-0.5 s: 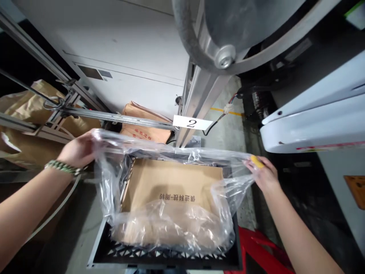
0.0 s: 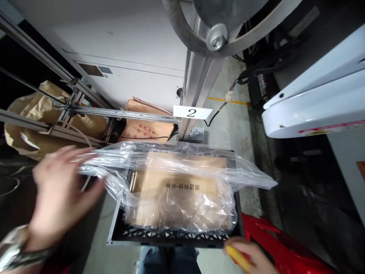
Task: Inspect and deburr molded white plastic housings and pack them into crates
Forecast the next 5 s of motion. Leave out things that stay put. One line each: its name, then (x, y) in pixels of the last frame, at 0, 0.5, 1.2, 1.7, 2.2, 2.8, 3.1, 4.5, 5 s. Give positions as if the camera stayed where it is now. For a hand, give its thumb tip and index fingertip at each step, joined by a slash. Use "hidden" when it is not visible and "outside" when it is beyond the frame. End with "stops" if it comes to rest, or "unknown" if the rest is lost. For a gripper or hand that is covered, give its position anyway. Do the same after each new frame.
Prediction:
large clear plastic liner bag: (177, 175) (176, 181) (174, 186) (184, 189) (184, 188) (161, 187) (165, 186) (184, 185) (182, 194)
right hand: (236, 247)/(229, 248) (173, 178)/(172, 165) (236, 182)/(232, 168) unknown

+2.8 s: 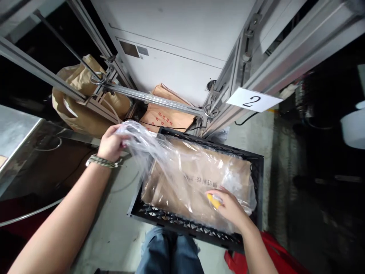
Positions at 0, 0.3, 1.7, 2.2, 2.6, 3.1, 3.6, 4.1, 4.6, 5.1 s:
large clear plastic liner bag: (185, 175) (186, 175) (208, 179) (207, 187) (210, 180) (204, 180) stops
left hand: (134, 135)/(129, 129) (116, 161)/(117, 146) (226, 180)/(213, 153) (221, 178)/(217, 184) (211, 173)/(214, 177) (196, 178)/(193, 178) (228, 173)/(223, 180) (222, 184)/(219, 185) (220, 182)/(218, 183) (214, 181)/(214, 180)
right hand: (220, 204)/(206, 194) (218, 197)/(207, 184) (226, 170)/(227, 158) (216, 203)/(212, 200) (219, 166)/(223, 174) (228, 182)/(231, 188) (225, 186)/(223, 187) (219, 179)/(218, 172) (225, 185)/(222, 185) (220, 176)/(213, 173)

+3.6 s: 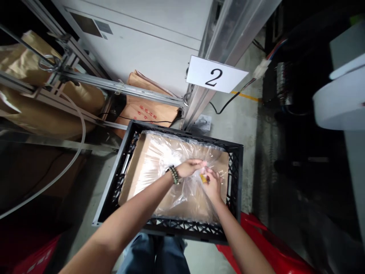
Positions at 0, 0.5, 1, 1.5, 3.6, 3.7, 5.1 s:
left hand: (205, 166)/(201, 173) (201, 177)/(198, 178) (198, 176)/(197, 177) (193, 175)/(193, 174) unknown
right hand: (205, 178)/(204, 179) (196, 173)/(196, 165) (204, 178)/(202, 178) (199, 169)/(192, 166) unknown

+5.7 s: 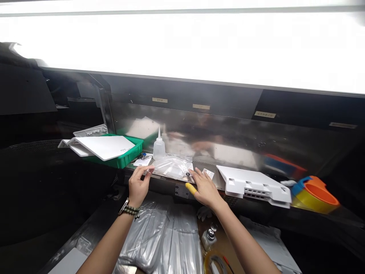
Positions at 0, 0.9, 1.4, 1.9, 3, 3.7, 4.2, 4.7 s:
small clear plastic pouch: hidden outside outside (182, 270) outside outside outside outside
left hand: (152, 170)/(153, 169) (183, 261)/(188, 271) outside (177, 273)/outside (190, 266)/(195, 268) (171, 249)/(172, 262) outside outside
right hand: (191, 183)/(190, 171) outside/(183, 260) (201, 264)/(188, 250) (204, 255)/(204, 253) outside outside/(202, 268) outside outside

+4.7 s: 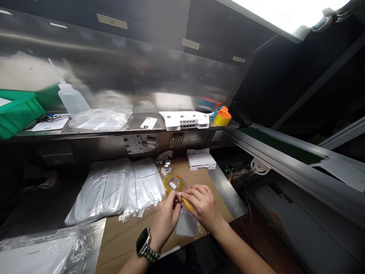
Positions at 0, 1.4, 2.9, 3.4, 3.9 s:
small clear plastic pouch: (186, 221) (226, 200) (213, 189) (220, 192) (229, 196)
left hand: (180, 201)/(179, 203) (225, 201)/(215, 187) (207, 178)/(209, 183) unknown
right hand: (187, 199)/(182, 195) (225, 196)/(221, 196) unknown

